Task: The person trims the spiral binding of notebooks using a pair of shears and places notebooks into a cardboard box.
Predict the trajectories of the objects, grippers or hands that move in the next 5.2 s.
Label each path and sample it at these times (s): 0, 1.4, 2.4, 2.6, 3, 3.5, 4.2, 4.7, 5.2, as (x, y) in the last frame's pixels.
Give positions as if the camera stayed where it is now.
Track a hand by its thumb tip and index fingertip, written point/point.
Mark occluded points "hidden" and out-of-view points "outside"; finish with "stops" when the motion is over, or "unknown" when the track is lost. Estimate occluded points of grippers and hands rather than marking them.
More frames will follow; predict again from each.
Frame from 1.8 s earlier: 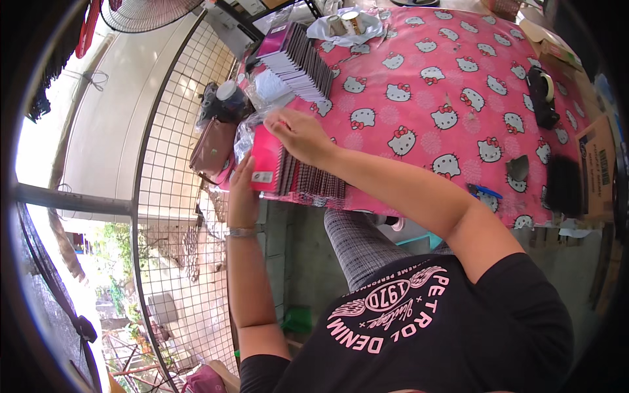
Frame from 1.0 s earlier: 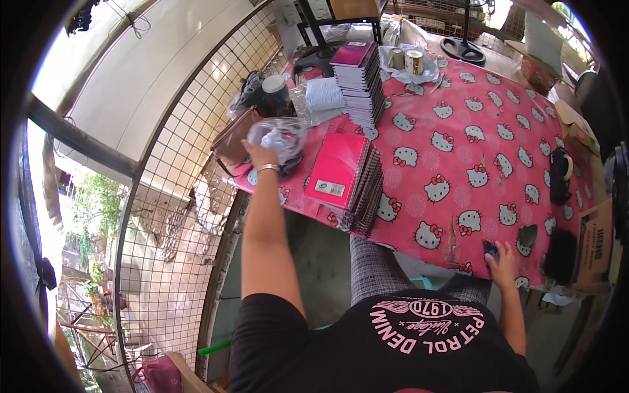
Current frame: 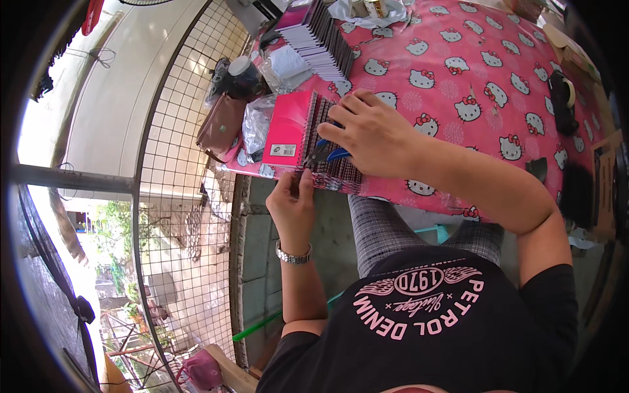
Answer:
blue-handled shears: (326, 154) (334, 158) (347, 158) (352, 152) (352, 153) (354, 155) (353, 165) (358, 162) (358, 166)
left hand: (306, 172)/(307, 183) (311, 183)/(309, 180) (317, 180)/(312, 178) (313, 182)/(309, 180) (310, 182)/(309, 181) (315, 181)/(312, 180) (320, 183)/(314, 181) (321, 184)/(316, 181) (327, 184)/(320, 181)
right hand: (349, 145)/(327, 127) (348, 153)/(346, 147) (356, 155)/(355, 151) (356, 146)/(356, 142) (358, 149)/(356, 143) (355, 151)/(355, 144) (360, 162)/(360, 158) stops

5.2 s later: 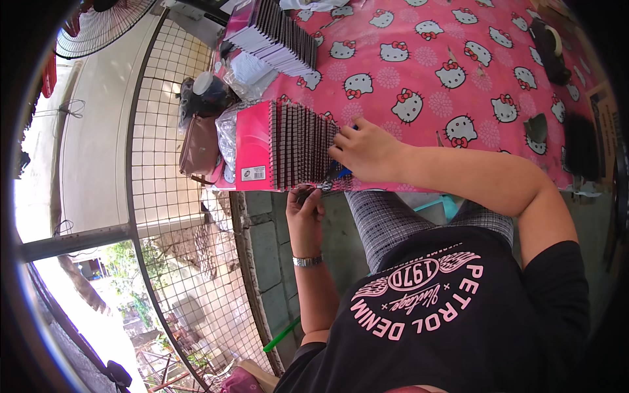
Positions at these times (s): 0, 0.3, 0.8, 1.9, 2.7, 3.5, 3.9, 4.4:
blue-handled shears: (337, 174) (337, 172) (343, 171) (343, 178) (351, 173) (358, 169) (356, 173) (362, 169)
left hand: (315, 190)/(307, 187) (314, 190)/(306, 188) (319, 191)/(307, 188) (330, 187)/(319, 185) (339, 188)/(324, 184) (338, 188)/(325, 186) (339, 187)/(328, 187) (345, 187)/(331, 185)
right hand: (343, 157)/(342, 151) (353, 158)/(350, 151) (358, 162)/(354, 156) (351, 164)/(351, 159) (357, 158)/(355, 154) (365, 156)/(365, 153) (365, 165)/(367, 164) (370, 160)/(367, 154)

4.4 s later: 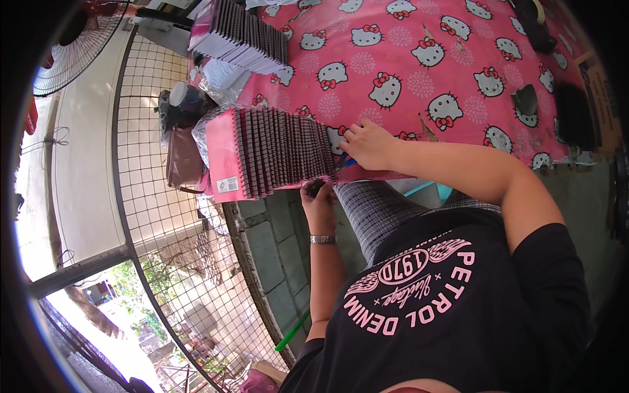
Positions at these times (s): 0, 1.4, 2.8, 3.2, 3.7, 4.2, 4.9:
blue-handled shears: (345, 161) (346, 164) (333, 162) (293, 185) (300, 186) stops
left hand: (330, 181)/(316, 181) (337, 178)/(321, 179) (184, 126)/(187, 123) (262, 159)/(251, 145) (263, 167)/(256, 142) (267, 171)/(258, 142) (266, 172)/(254, 142)
right hand: (352, 151)/(349, 146) (351, 152)/(349, 145) (336, 177)/(320, 146) (300, 197)/(276, 173) (303, 203)/(287, 174) (304, 192)/(294, 168) (310, 196)/(309, 180)

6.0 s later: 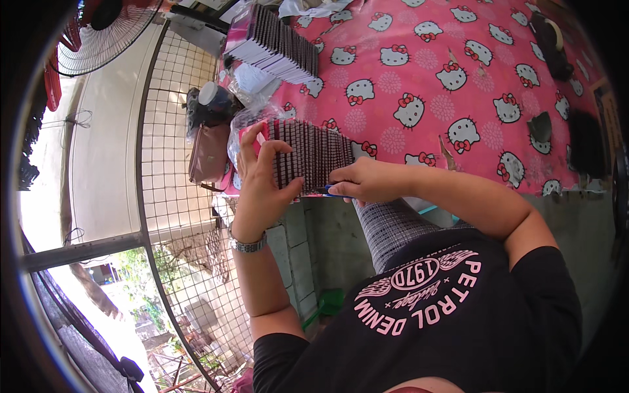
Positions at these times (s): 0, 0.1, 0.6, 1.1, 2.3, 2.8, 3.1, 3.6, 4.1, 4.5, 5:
blue-handled shears: (331, 190) (337, 186) (340, 184) (342, 188) (347, 188) (348, 185) (349, 182) (353, 182) (355, 183) (357, 183) (359, 179)
right hand: (337, 204)/(335, 194) (340, 199)/(334, 181) (341, 196)/(335, 179) (343, 196)/(335, 175) (348, 197)/(342, 178) (349, 196)/(344, 178) (349, 196)/(345, 180) (355, 197)/(350, 179) (355, 194)/(351, 177) stops

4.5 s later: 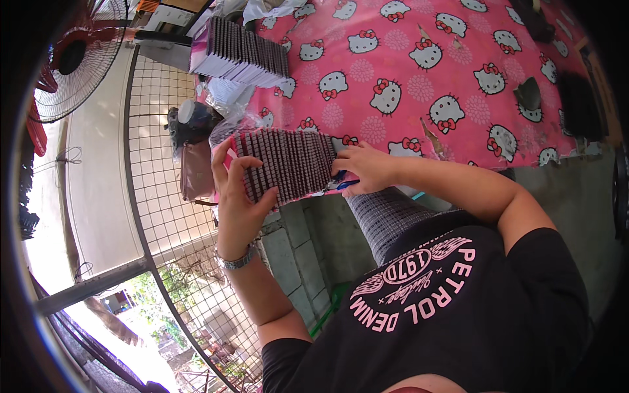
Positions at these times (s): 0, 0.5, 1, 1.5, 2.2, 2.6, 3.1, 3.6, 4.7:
right hand: (343, 190)/(338, 173) (346, 189)/(341, 174) (344, 181)/(344, 175) (352, 182)/(341, 167) (353, 186)/(347, 172) (353, 185)/(347, 172) stops

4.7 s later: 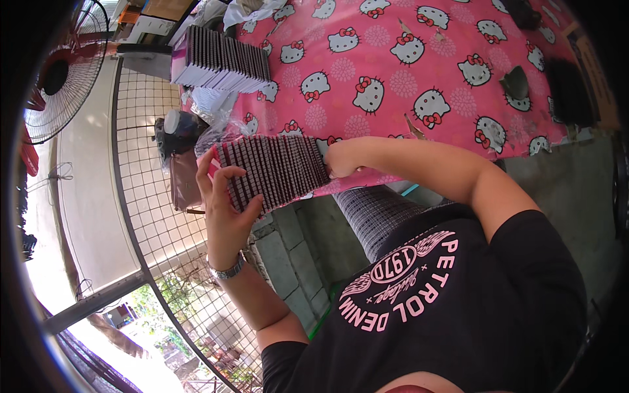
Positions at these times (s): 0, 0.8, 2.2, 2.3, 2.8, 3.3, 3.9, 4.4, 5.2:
stack of pink spiral notebooks: (267, 172) (261, 174) (281, 142) (285, 143) (297, 144) (290, 153) (278, 151) stops
blue-handled shears: hidden (348, 158) (401, 106) (417, 100) (329, 86) (312, 110) (305, 97) (315, 156) (313, 165)
left hand: (256, 198)/(240, 175) (199, 210)/(200, 194) (283, 172)/(297, 159) (295, 174)/(309, 160) (240, 197)/(247, 169) (235, 163)/(231, 142) (285, 178)/(283, 191) (289, 186)/(286, 191) (286, 191)/(289, 190)
right hand: (338, 183)/(337, 177) (356, 164)/(344, 149) (406, 126)/(403, 88) (414, 117)/(414, 81) (332, 127)/(306, 95) (325, 143)/(296, 106) (313, 113)/(314, 97) (335, 142)/(315, 130) (328, 144)/(321, 139)

